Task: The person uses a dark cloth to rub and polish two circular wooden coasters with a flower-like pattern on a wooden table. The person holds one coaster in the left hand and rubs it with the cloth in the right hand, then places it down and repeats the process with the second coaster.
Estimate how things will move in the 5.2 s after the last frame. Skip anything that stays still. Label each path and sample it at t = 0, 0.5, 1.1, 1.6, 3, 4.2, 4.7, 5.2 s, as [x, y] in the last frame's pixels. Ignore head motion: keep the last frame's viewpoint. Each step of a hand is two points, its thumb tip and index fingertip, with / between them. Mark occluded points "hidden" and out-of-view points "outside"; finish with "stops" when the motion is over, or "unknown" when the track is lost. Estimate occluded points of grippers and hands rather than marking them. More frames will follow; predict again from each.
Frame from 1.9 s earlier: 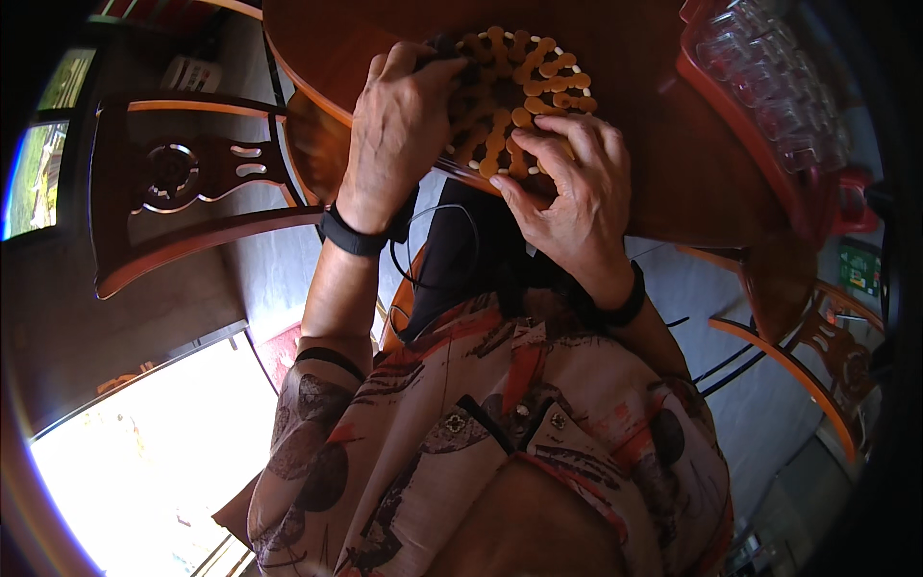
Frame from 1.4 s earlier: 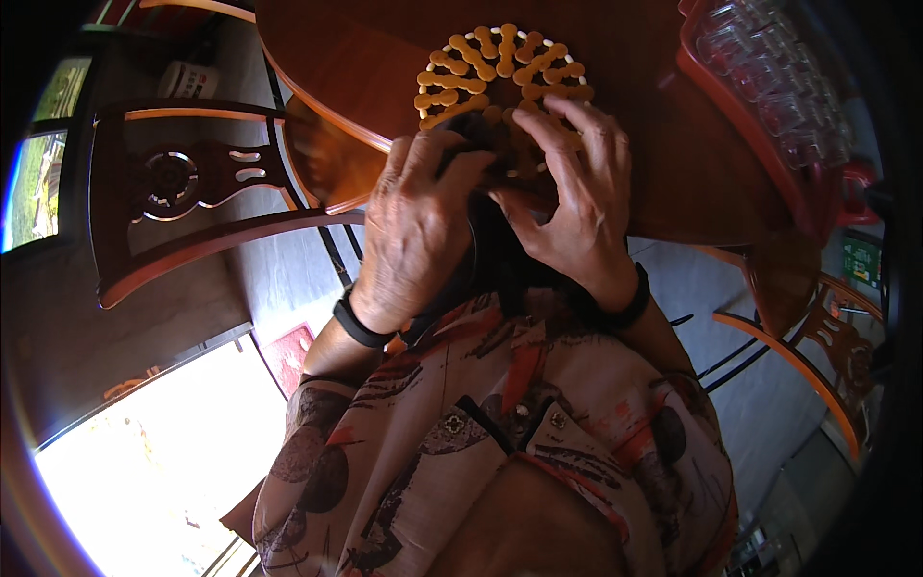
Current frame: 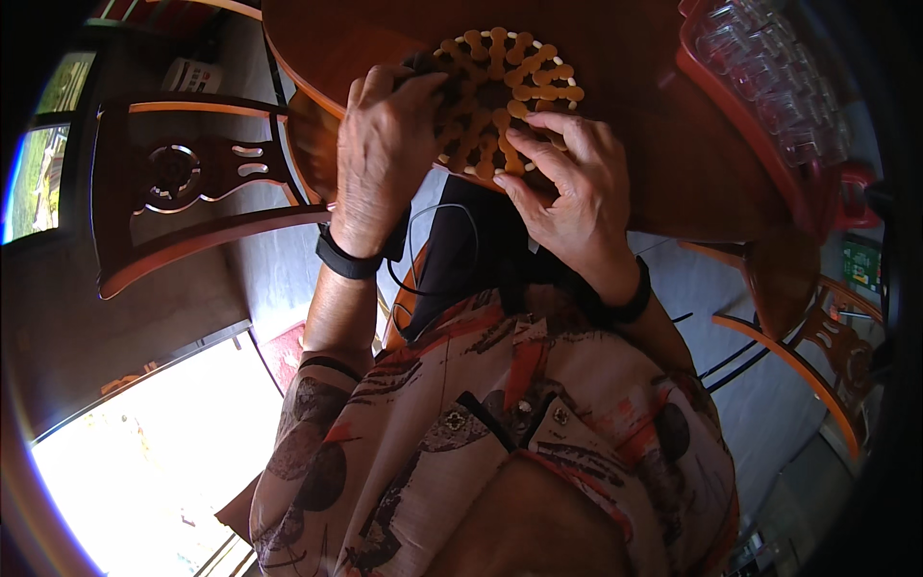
round wooden flower-pattern coaster: [496, 100] [492, 97] [478, 95] [466, 106] [668, 52] [540, 99] [520, 123] [514, 109]
dark brown cloth: [420, 71] [468, 146] [478, 130] [439, 262] [579, 189] [597, 120] [587, 147] [504, 186]
left hand: [419, 97]/[434, 74] [464, 180]/[480, 154] [477, 166]/[491, 139] [446, 226]/[447, 220] [574, 225]/[624, 205] [601, 158]/[622, 119] [576, 174]/[600, 150] [500, 217]/[523, 198]
right hand: [506, 179]/[515, 130] [512, 179]/[520, 103] [517, 164]/[521, 139] [482, 193]/[483, 112] [745, 73]/[690, 27] [652, 89]/[571, 64] [607, 84]/[562, 56] [599, 99]/[566, 60]

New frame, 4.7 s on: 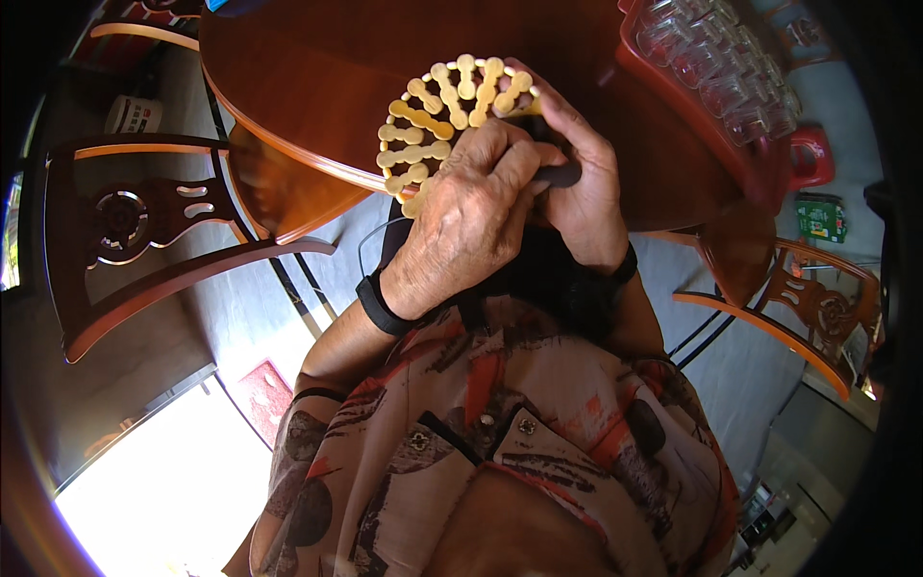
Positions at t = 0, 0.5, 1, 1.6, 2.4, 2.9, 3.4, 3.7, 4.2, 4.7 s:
round wooden flower-pattern coaster: [466, 138] [459, 124] [460, 119] [466, 119] [475, 117] [466, 116] [461, 154] [463, 168] stops
dark brown cloth: [537, 156] [456, 204] [370, 148] [501, 149] [527, 149] [393, 182] [490, 112] [479, 122] [341, 113] [469, 124]
left hand: [528, 184]/[551, 158] [455, 235]/[476, 214] [365, 131]/[365, 96] [499, 198]/[523, 181] [534, 178]/[537, 141] [408, 174]/[403, 145] [503, 141]/[510, 62] [481, 117]/[476, 75] [327, 77]/[319, 60] [463, 112]/[451, 78]
right hand: [553, 90]/[505, 65] [545, 106]/[510, 70] [544, 100]/[510, 66] [549, 98]/[508, 79] [570, 96]/[512, 71] [554, 92]/[504, 68] [546, 125]/[495, 101] [532, 124]/[484, 124] [533, 107]/[464, 110] [518, 123]/[466, 130]

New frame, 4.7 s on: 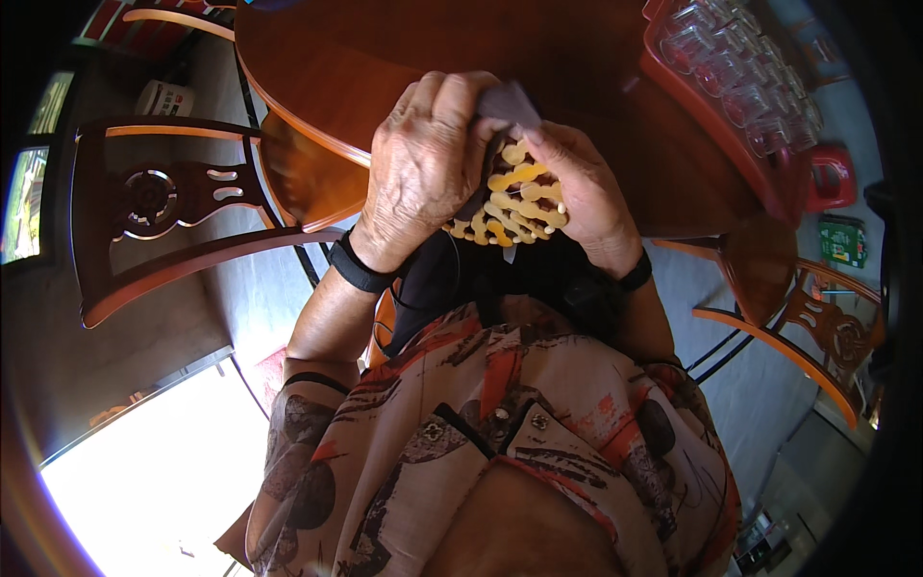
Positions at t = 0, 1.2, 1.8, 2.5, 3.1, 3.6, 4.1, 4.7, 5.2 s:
round wooden flower-pattern coaster: [487, 167] [489, 154] [491, 159] [492, 167] [497, 150] [498, 152] [506, 160] [496, 148] [504, 154]
dark brown cloth: [495, 123] [393, 116] [431, 121] [495, 123] [409, 132] [448, 87] [509, 114] [363, 110] [440, 110]
left hand: [489, 111]/[478, 77] [409, 102]/[394, 51] [430, 77]/[413, 46] [498, 115]/[494, 77] [426, 108]/[419, 66] [455, 75]/[456, 32] [513, 130]/[515, 56] [375, 79]/[360, 36] [447, 94]/[431, 42]
right hand: [541, 123]/[491, 128] [577, 102]/[508, 89] [565, 101]/[496, 98] [544, 120]/[491, 128] [595, 105]/[504, 93] [545, 122]/[495, 102] [553, 159]/[498, 117] [558, 133]/[505, 100] [570, 132]/[499, 102]

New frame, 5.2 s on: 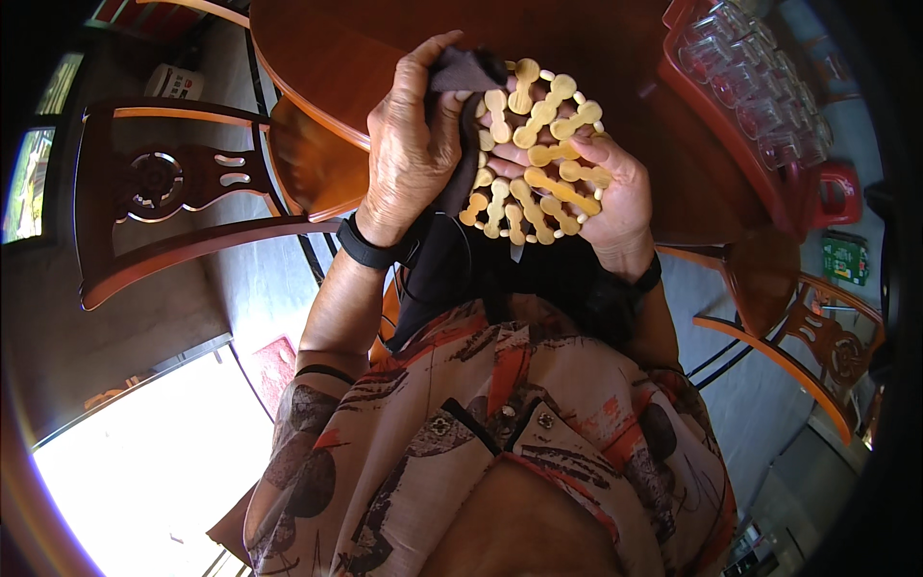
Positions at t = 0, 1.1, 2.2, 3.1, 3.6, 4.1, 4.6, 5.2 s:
round wooden flower-pattern coaster: [519, 151] [538, 131] [506, 163] [530, 151] [532, 136] [536, 134] [556, 121] [537, 115]
dark brown cloth: [459, 104] [451, 86] [466, 98] [498, 96] [465, 107] [446, 76] [496, 105] [420, 103]
left hand: [466, 89]/[453, 36] [442, 83]/[432, 26] [478, 94]/[495, 34] [485, 103]/[499, 38] [471, 105]/[451, 37] [446, 62]/[431, 11] [508, 117]/[459, 36] [414, 56]/[393, 20]
right hand: [587, 134]/[517, 100] [613, 120]/[550, 84] [636, 104]/[538, 92] [585, 177]/[524, 108] [606, 148]/[544, 100] [620, 151]/[562, 96] [641, 149]/[580, 87] [613, 138]/[541, 83]

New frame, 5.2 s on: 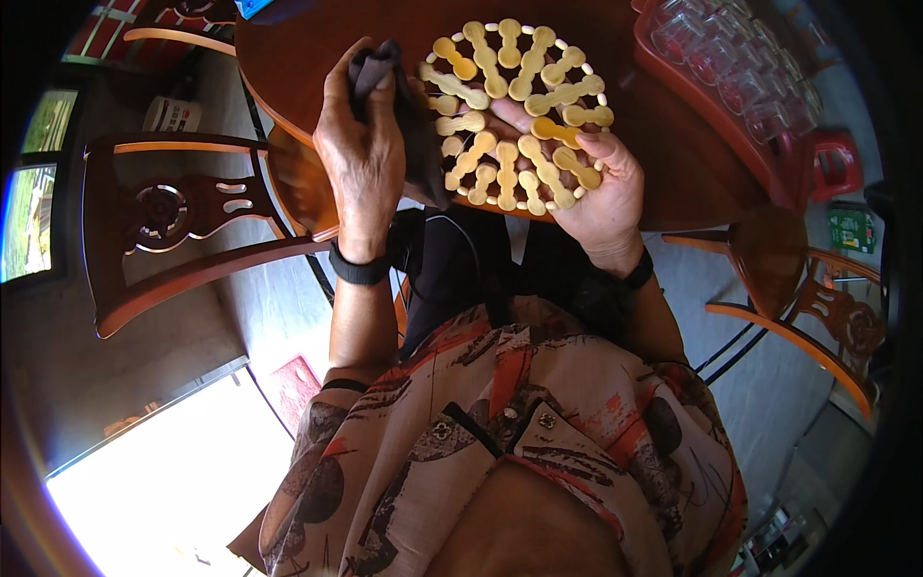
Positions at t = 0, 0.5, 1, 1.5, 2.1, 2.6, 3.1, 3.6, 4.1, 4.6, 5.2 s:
round wooden flower-pattern coaster: [513, 117] [519, 107] [510, 109] [521, 133] [523, 131] [515, 133] [514, 150] [513, 149] [503, 139] [506, 145] [505, 152]
dark brown cloth: [399, 118] [447, 102] [414, 111] [423, 124] [474, 115] [393, 107] [462, 81] [510, 107] [396, 105] [507, 138] [506, 89]
left hand: [388, 73]/[365, 42] [444, 100]/[391, 34] [427, 91]/[398, 35] [445, 103]/[432, 46] [484, 117]/[437, 34] [384, 72]/[359, 22] [458, 82]/[458, 24] [514, 113]/[524, 46] [393, 84]/[374, 32] [520, 217]/[555, 178] [524, 141]/[508, 65]
right hand: [591, 131]/[515, 85] [588, 142]/[523, 83] [547, 120]/[510, 84] [640, 121]/[538, 77] [603, 128]/[531, 94] [588, 135]/[518, 101] [570, 146]/[510, 114] [565, 150]/[519, 122] [572, 123]/[514, 101] [599, 97]/[539, 85] [596, 107]/[542, 95]

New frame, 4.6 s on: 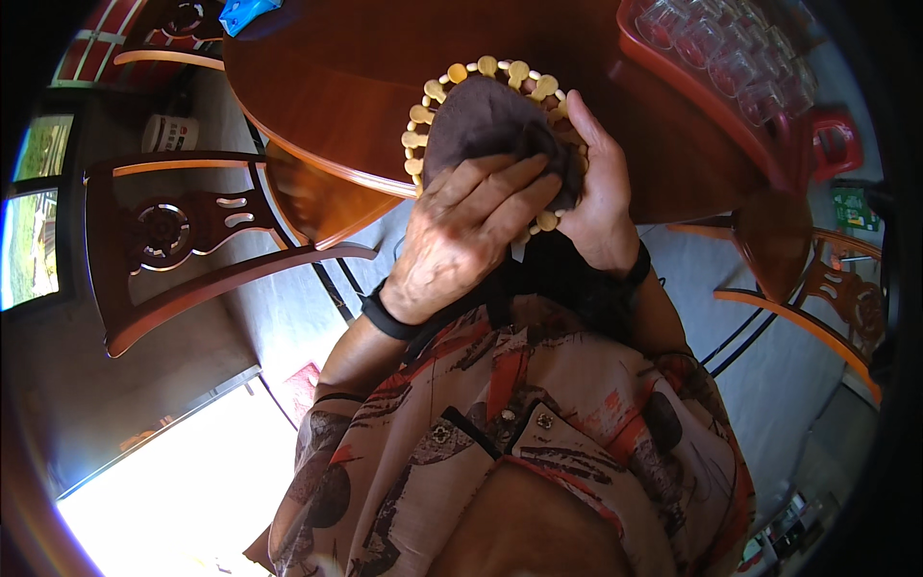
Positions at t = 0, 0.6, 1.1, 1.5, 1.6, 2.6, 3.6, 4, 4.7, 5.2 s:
round wooden flower-pattern coaster: [495, 146] [493, 153] [495, 154] [501, 161] [496, 160] [505, 156] [498, 118] [495, 110] [485, 124] [487, 130]
dark brown cloth: [493, 138] [486, 90] [531, 185] [404, 196] [349, 141] [428, 215] [483, 130] [374, 128] [450, 157] [488, 133]
left hand: [512, 218]/[544, 177] [507, 142]/[486, 66] [507, 250]/[540, 213] [361, 185]/[364, 161] [342, 159]/[338, 126] [409, 186]/[423, 169] [502, 200]/[534, 172] [364, 164]/[371, 132] [416, 166]/[424, 133] [538, 182]/[559, 125]
right hand: [586, 90]/[522, 83] [582, 101]/[525, 93] [567, 85]/[497, 66] [569, 85]/[503, 65] [571, 86]/[503, 66] [584, 90]/[518, 65] [584, 96]/[531, 76] [568, 91]/[506, 72] [554, 93]/[496, 79] [575, 98]/[524, 87]

